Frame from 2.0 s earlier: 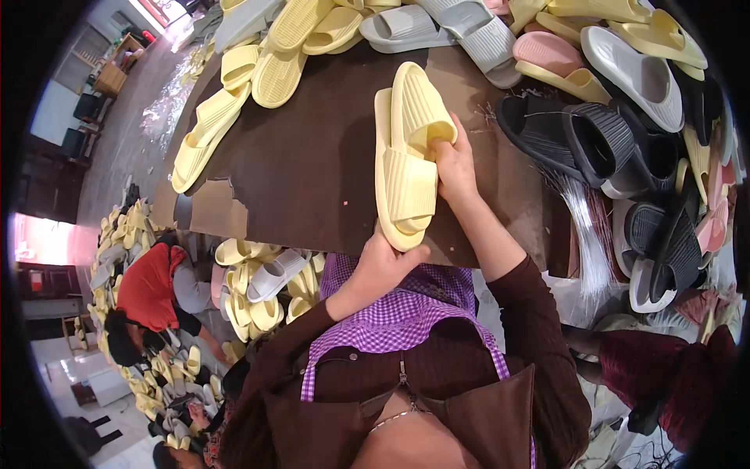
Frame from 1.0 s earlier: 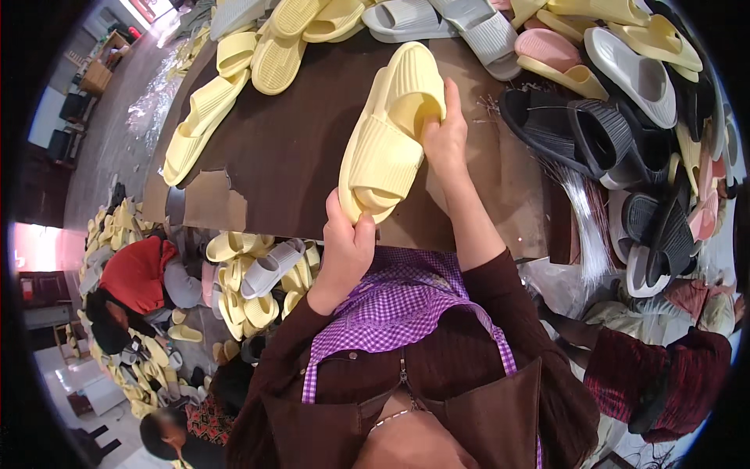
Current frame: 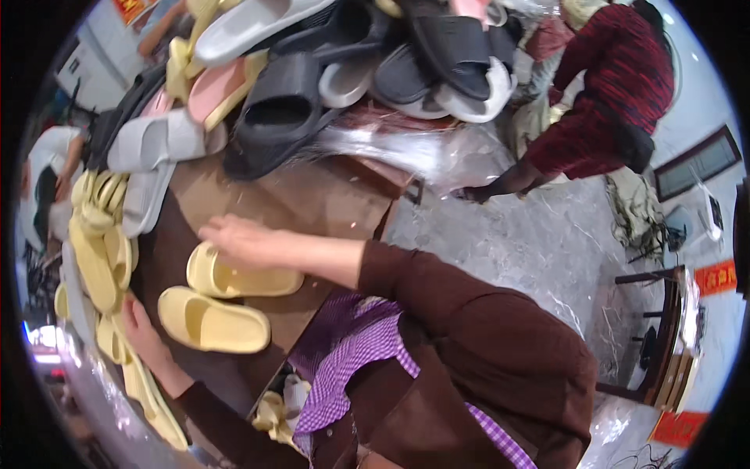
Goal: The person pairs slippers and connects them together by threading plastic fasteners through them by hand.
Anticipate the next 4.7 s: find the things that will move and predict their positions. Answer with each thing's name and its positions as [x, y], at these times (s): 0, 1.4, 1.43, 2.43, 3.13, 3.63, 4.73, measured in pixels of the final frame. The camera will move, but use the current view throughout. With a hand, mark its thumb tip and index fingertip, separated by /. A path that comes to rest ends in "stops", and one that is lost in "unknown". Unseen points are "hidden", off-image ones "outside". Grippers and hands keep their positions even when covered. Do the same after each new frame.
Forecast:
thin clear plastic fastener: hidden hidden hidden hidden [309, 237] [311, 251] [246, 368]
left hand: [136, 307]/[131, 298] [213, 365]/[204, 353] [213, 365]/[204, 353] [248, 343]/[238, 329] [314, 254]/[308, 241] [302, 257]/[303, 249] [194, 365]/[200, 354]
right hand: [224, 254]/[212, 239] [387, 130]/[388, 125] [387, 130]/[389, 125] [426, 146]/[419, 143] [337, 258]/[323, 254] [340, 260]/[321, 252] [328, 190]/[314, 186]

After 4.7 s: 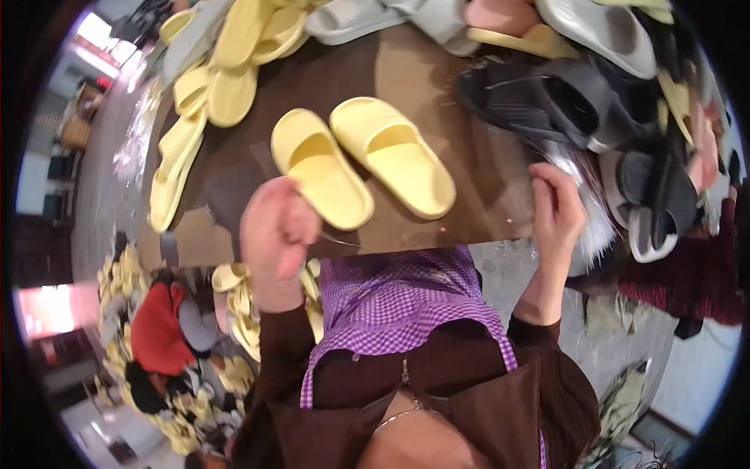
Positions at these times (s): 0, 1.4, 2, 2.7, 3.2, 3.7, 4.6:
thin clear plastic fastener: [328, 238] [421, 183] [388, 133] [368, 128] [364, 136] [365, 153] [367, 161]
left hand: [278, 188]/[296, 185] [395, 214]/[410, 215] [400, 161]/[411, 161] [381, 168]/[392, 164] [329, 159]/[338, 151] [359, 193]/[376, 196] [325, 161]/[325, 169]
right hand: [537, 185]/[535, 173] [433, 145]/[423, 134] [371, 90]/[376, 85] [355, 97]/[365, 93] [356, 95]/[362, 95] [375, 95]/[378, 92] [375, 96]/[379, 94]

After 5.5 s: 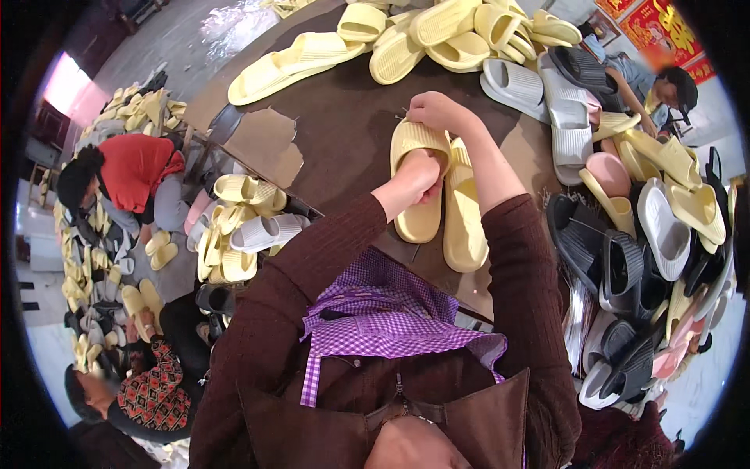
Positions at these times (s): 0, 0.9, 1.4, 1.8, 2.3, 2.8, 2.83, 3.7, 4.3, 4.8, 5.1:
yellow ribbed slipper: [464, 209] [472, 210] [485, 247] [503, 254] [503, 254] [499, 254] [499, 254] [489, 252] [481, 255] [482, 247] [477, 251]
yellow ribbed slipper: [418, 178] [419, 185] [424, 225] [442, 231] [446, 227] [444, 223] [444, 223] [433, 219] [426, 221] [428, 205] [440, 216]
thin clear plastic fastener: [431, 135] [462, 138] [491, 163] [501, 174] [507, 170] [505, 174] [505, 174] [500, 176] [498, 184] hidden hidden
left hand: [438, 159]/[441, 170] [431, 187]/[427, 199] [490, 172]/[488, 167] [501, 167]/[496, 166] [509, 162]/[510, 164] [503, 164]/[505, 172] [503, 164]/[504, 172] [499, 168]/[498, 173] [500, 178]/[497, 180] [409, 172]/[405, 153] [395, 223]/[395, 193]
right hand: [409, 115]/[413, 115] [486, 121]/[483, 126] [501, 163]/[494, 164] [517, 170]/[512, 170] [508, 176]/[507, 172] [512, 181]/[511, 178] [512, 182]/[511, 178] [508, 182]/[508, 181] [501, 188]/[500, 185] [529, 218]/[535, 207] [475, 285]/[485, 271]

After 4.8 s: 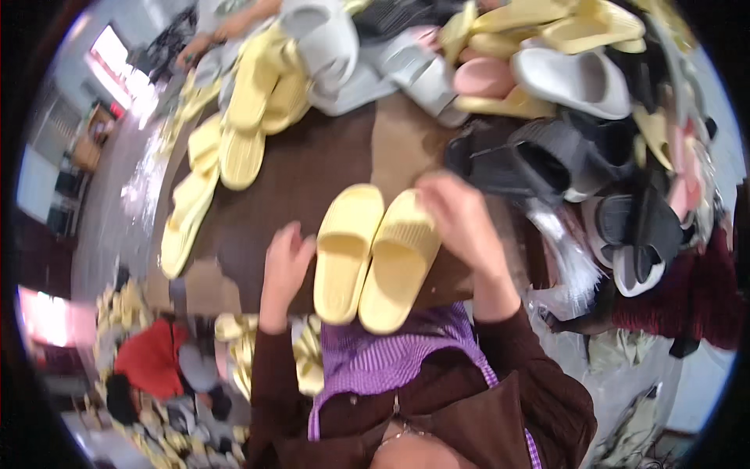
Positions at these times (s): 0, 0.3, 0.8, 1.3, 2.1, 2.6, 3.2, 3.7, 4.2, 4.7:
yellow ribbed slipper: [400, 260] [405, 262] [392, 219] [352, 237] hidden hidden hidden hidden hidden hidden
yellow ribbed slipper: [347, 252] [351, 261] [336, 246] [331, 279] hidden hidden hidden hidden hidden hidden
light gray ribbed slipper: [314, 21] [314, 21] [314, 21] [314, 21] [314, 21] [314, 21] [314, 21] [314, 21] [316, 44] [310, 148]
light gray ribbed slipper: [327, 53] [327, 53] [327, 53] [327, 53] [327, 53] [327, 53] [327, 53] [327, 53] [320, 72] [300, 227]
left hand: [310, 240]/[298, 227] [332, 286]/[317, 262] [333, 275]/[329, 244] [344, 262]/[341, 241] [323, 266]/[328, 258] [280, 259]/[281, 243] [96, 359]/[55, 235] [103, 300]/[73, 195] [257, 278]/[237, 244] [302, 262]/[300, 247]
right hand: [424, 200]/[422, 186] [430, 288]/[434, 267] [413, 247]/[404, 228] [378, 265]/[372, 253] [445, 136]/[426, 95] [466, 289]/[447, 260] [457, 280]/[442, 274] [398, 232]/[389, 222] [334, 86]/[363, 70] [339, 177]/[336, 176]

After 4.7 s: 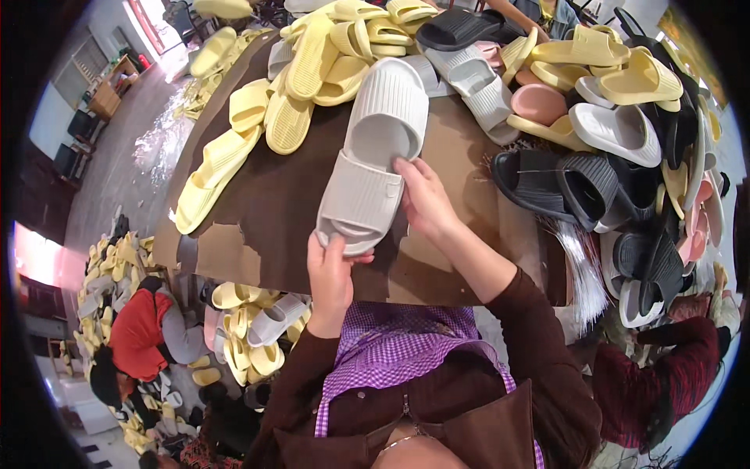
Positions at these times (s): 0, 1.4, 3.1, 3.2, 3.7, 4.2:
light gray ribbed slipper: [387, 123] [433, 203] [407, 226] stops
light gray ribbed slipper: [361, 197] [284, 238] [341, 224] stops
thin clear plastic fastener: hidden hidden [485, 329] [486, 327] [466, 290] [406, 274]
left hand: [344, 235]/[342, 220] [204, 223]/[203, 208] [482, 315]/[500, 308] [486, 314]/[501, 310] [457, 290]/[459, 289] [411, 274]/[411, 271]
right hand: [398, 160]/[391, 158] [485, 135]/[477, 133] [478, 354]/[477, 357] [482, 353]/[482, 356] [572, 252]/[577, 250] [575, 246]/[581, 247]

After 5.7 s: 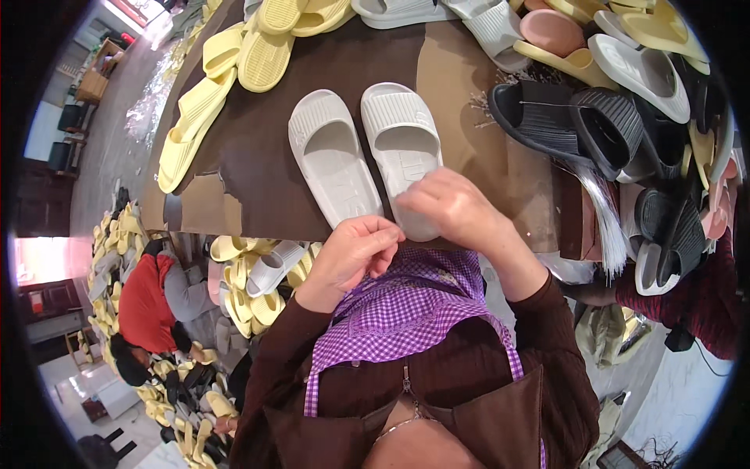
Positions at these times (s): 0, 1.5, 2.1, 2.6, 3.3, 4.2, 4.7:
light gray ribbed slipper: [403, 152] [403, 152] [403, 152] [404, 171] [402, 172] [396, 167] [413, 198]
light gray ribbed slipper: [333, 161] [333, 161] [333, 161] [333, 161] [333, 161] [329, 168] [351, 207]
thin clear plastic fastener: [398, 223] [411, 142] [386, 136] [383, 168] [367, 158] [345, 76] [377, 98]
left hand: [395, 233]/[398, 240] [409, 175]/[412, 179] [359, 175]/[368, 165] [349, 204]/[362, 203] [325, 138]/[332, 140] [320, 143]/[326, 140] [378, 98]/[381, 99]
right hand: [421, 210]/[408, 200] [394, 96]/[414, 99] [399, 88]/[404, 87] [404, 88]/[408, 86] [380, 80]/[382, 79] [344, 78]/[345, 82] [383, 83]/[380, 84]

